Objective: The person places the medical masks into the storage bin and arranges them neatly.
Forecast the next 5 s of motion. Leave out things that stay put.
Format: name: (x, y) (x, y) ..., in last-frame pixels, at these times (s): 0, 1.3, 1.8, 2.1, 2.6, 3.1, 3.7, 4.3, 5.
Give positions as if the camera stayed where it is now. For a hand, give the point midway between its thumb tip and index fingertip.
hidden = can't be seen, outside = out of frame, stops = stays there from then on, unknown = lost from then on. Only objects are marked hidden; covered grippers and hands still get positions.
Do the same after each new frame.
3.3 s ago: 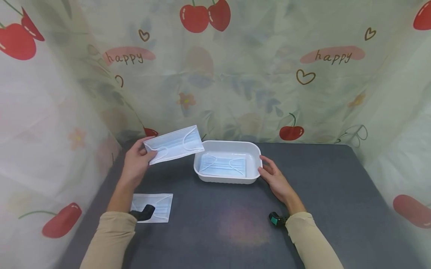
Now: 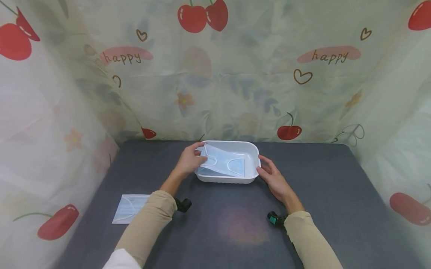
left hand: (207, 150) (206, 151) (200, 149) (198, 151) (191, 156) (179, 162) (157, 170) (138, 183) (129, 193)

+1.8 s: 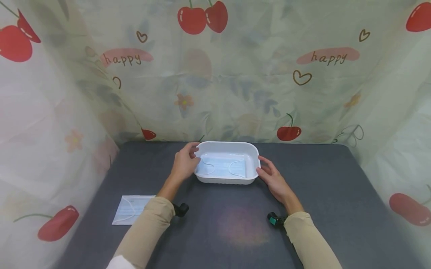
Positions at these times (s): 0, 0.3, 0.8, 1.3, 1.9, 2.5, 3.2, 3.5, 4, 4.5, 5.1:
light blue medical mask: (140, 209) (140, 209) (140, 209) (140, 209) (140, 209) (140, 209) (140, 209) (140, 209) (139, 210) (140, 201) (142, 191)
left hand: (200, 150) (198, 152) (190, 157) (179, 163) (157, 171) (138, 183) (129, 194) (130, 194) (133, 196) (134, 191) (132, 184)

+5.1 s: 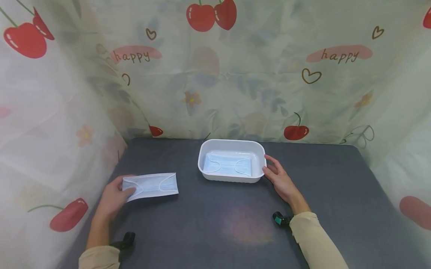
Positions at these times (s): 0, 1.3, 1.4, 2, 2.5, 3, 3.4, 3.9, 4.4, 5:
light blue medical mask: (151, 186) (164, 161) (166, 160) (181, 151) (196, 148) (209, 147) (217, 148) (227, 153) (230, 156) (230, 158)
left hand: (139, 180) (151, 154) (152, 153) (168, 145) (183, 142) (195, 139) (205, 139) (216, 143) (220, 146) (219, 148)

